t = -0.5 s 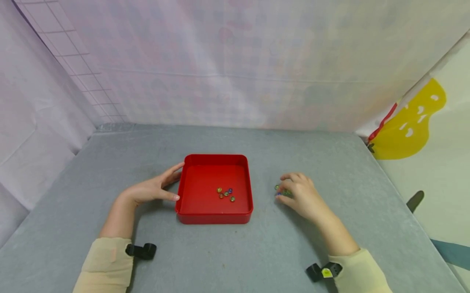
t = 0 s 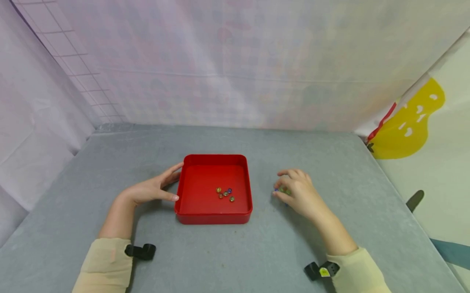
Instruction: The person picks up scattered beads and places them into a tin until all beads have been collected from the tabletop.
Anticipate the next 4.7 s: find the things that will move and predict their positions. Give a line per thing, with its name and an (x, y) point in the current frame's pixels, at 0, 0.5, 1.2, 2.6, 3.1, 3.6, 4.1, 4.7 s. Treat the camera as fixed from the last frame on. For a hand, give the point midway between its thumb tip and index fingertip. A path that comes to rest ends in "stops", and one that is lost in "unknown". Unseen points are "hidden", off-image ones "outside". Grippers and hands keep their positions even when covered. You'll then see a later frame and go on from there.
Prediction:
blue glass bead: (275, 190) (271, 187) (262, 182) (239, 176) (233, 173) (229, 172) (229, 173) (225, 191)
right hand: (280, 191) (276, 188) (266, 183) (244, 177) (238, 174) stops

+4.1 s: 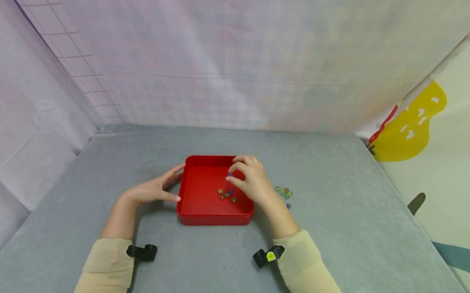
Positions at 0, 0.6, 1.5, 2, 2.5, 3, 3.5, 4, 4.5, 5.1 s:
blue glass bead: (230, 174) (226, 191) stops
right hand: (235, 176) (235, 175) (243, 175) (251, 179) (260, 182) (268, 185) (279, 187) (286, 189) (290, 191) (292, 194)

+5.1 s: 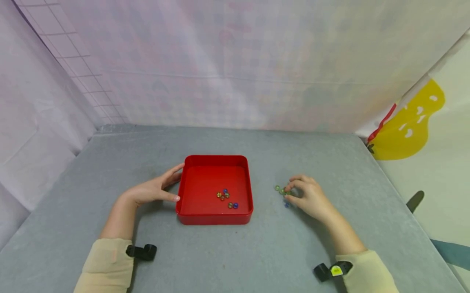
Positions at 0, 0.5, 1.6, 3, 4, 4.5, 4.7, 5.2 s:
green glass bead: (286, 194) (286, 194) (285, 193) (280, 190) (272, 183) (266, 180) (263, 179) (257, 178)
right hand: (291, 193) (291, 195) (290, 194) (285, 191) (278, 184) (272, 181) (269, 180) (262, 179)

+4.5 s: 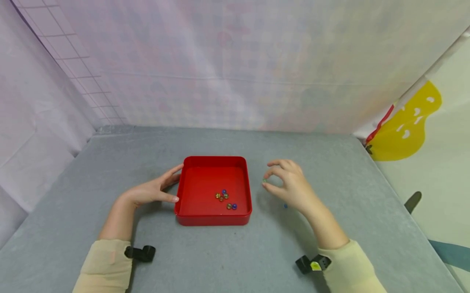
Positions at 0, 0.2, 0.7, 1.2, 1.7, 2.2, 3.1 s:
green glass bead: (264, 181) (261, 180) (255, 179) (245, 179) (241, 181) (240, 184) (236, 196)
right hand: (271, 182) (267, 181) (261, 179) (252, 180) (248, 182) (246, 185) (245, 186)

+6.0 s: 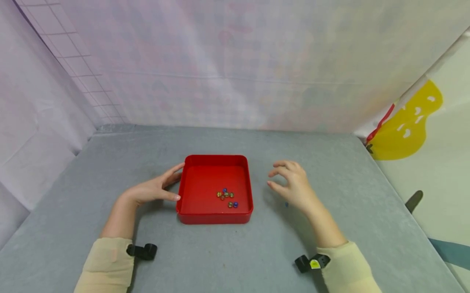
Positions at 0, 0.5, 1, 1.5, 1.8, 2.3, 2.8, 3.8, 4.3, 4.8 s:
right hand: (275, 179) (282, 182) (287, 183) (288, 185) (287, 187) (287, 190) (286, 191) (285, 189) stops

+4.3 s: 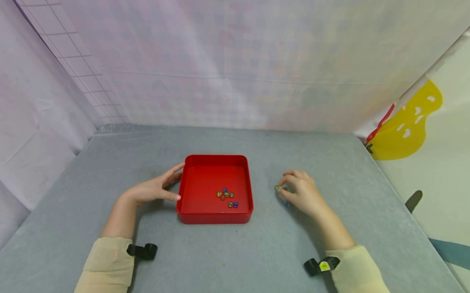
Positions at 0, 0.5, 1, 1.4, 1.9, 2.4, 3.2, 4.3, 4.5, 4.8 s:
yellow-green glass bead: (280, 188) (278, 187) (275, 185) (273, 185) (265, 182) (255, 179) (241, 179) (240, 183) (237, 192) (237, 192)
right hand: (284, 188) (282, 187) (280, 186) (278, 186) (271, 183) (261, 179) (248, 180) (246, 183) stops

